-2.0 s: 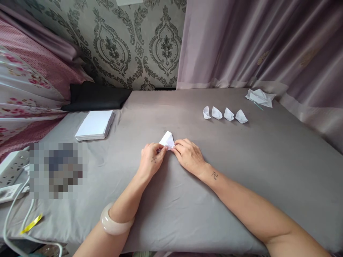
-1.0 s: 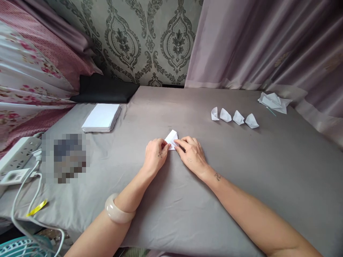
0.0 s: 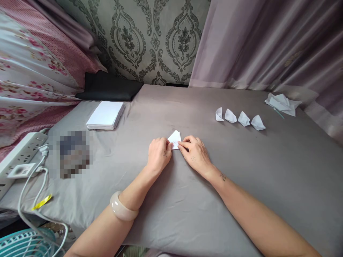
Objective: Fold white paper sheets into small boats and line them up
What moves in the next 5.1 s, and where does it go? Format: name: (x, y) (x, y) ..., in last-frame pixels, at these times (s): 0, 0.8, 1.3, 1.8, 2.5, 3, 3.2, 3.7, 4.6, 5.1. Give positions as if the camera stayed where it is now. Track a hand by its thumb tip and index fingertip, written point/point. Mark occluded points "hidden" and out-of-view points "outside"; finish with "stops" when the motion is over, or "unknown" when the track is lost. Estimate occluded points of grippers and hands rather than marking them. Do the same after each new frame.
folded white paper: (174, 140) (174, 140) (173, 140) (171, 143) (173, 141) (188, 145) stops
left hand: (170, 143)/(169, 148) (173, 155)/(179, 150) (174, 158)/(178, 150) (162, 160)/(168, 156) (171, 147)/(167, 145) (183, 142)/(184, 139) stops
right hand: (180, 146)/(177, 143) (181, 155)/(179, 145) (179, 155)/(174, 143) (176, 156)/(174, 145) (176, 148)/(170, 133) (193, 144)/(191, 138) stops

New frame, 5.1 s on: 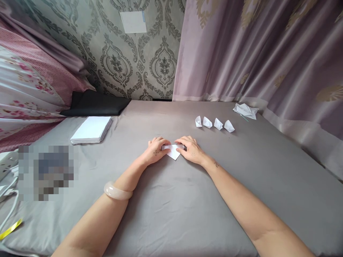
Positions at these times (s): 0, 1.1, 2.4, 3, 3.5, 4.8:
left hand: (168, 149)/(171, 147) (169, 149)/(170, 151) (171, 151)/(168, 146) (171, 155)/(170, 155) (172, 150)/(170, 151) (165, 148)/(163, 151)
right hand: (178, 149)/(174, 143) (177, 149)/(175, 151) (178, 152)/(175, 145) (179, 154)/(174, 148) (179, 155)/(181, 156) (183, 147)/(182, 154)

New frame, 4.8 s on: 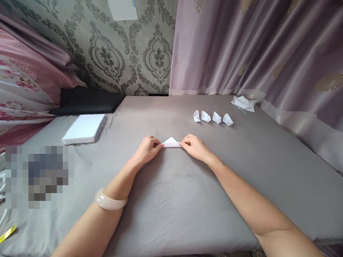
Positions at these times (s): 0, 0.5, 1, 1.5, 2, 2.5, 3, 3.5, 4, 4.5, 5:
folded white paper: (171, 143) (171, 143) (171, 143) (172, 143) (171, 143) (172, 143) (172, 144) (178, 142) (176, 142) (171, 146) (180, 148)
left hand: (163, 144)/(161, 148) (163, 143)/(159, 148) (162, 143)/(158, 148) (163, 144)/(166, 142) (162, 155)/(166, 156) (168, 144)/(164, 149) (171, 148)/(168, 147) (176, 146)/(172, 151) (167, 139)/(164, 135) (178, 152)/(185, 146) (181, 144)/(184, 144)
right hand: (181, 143)/(181, 150) (180, 144)/(184, 149) (180, 144)/(184, 149) (180, 144)/(179, 143) (184, 153)/(175, 150) (178, 145)/(181, 148) (178, 148)/(177, 145) (184, 142)/(183, 147) (183, 147)/(185, 149) (183, 146)/(183, 149) (188, 143)/(185, 144)

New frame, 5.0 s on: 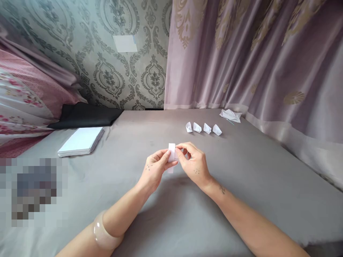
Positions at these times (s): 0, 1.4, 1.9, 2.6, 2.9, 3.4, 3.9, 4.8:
folded white paper: (172, 154) (173, 154) (173, 155) (174, 159) (173, 163) (173, 166) (175, 165) (172, 170)
left hand: (172, 150)/(176, 151) (174, 153)/(178, 148) (176, 154)/(181, 150) (175, 154)/(177, 150) (176, 155)/(178, 151) (170, 151)/(173, 155) (171, 152)/(173, 155) (170, 153)/(168, 160)
right hand: (179, 150)/(176, 151) (176, 153)/(172, 153) (175, 152)/(174, 155) (176, 151)/(172, 154) (176, 152)/(174, 155) (173, 152)/(175, 155) (173, 152)/(172, 153) (175, 160)/(171, 164)

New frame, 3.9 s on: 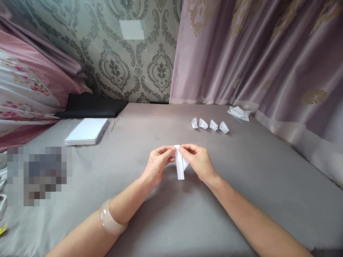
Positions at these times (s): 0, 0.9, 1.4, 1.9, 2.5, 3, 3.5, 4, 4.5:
folded white paper: (181, 161) (177, 166) (180, 165) (191, 162) (179, 139) (179, 146) (176, 150) (178, 150) (178, 153)
left hand: (177, 148)/(178, 151) (175, 148)/(173, 155) (178, 149)/(178, 153) (178, 156)/(186, 147) (179, 151)/(179, 153) (174, 145)/(175, 142) (175, 146)/(174, 147) (179, 149)/(176, 149) (179, 150)/(175, 149)
right hand: (179, 148)/(178, 149) (180, 156)/(175, 160) (178, 151)/(175, 155) (182, 149)/(185, 155) (184, 141)/(180, 148) (177, 150)/(175, 151) (182, 149)/(180, 149) (182, 148)/(178, 145) (181, 148)/(179, 146)

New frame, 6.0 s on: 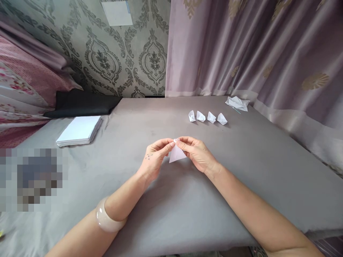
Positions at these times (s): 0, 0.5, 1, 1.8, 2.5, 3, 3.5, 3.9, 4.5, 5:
folded white paper: (177, 152) (177, 157) (177, 161) (177, 158) (179, 157) (179, 149) (179, 149) (179, 149) (179, 149) (176, 152)
left hand: (175, 144)/(175, 143) (172, 145)/(171, 147) (171, 148)/(170, 150) (174, 143)/(172, 147) (172, 143)/(171, 146) (177, 145)/(177, 144) (179, 147)/(177, 144) (179, 149)/(178, 145) (180, 149)/(178, 145) (178, 149)/(176, 147)
right hand: (178, 141)/(177, 143) (174, 145)/(173, 147) (177, 149)/(174, 154) (173, 145)/(171, 148) (174, 144)/(174, 147) (179, 139)/(178, 140) (178, 138)/(175, 141) (178, 137)/(176, 140) (178, 138)/(176, 140) (176, 141)/(173, 141)

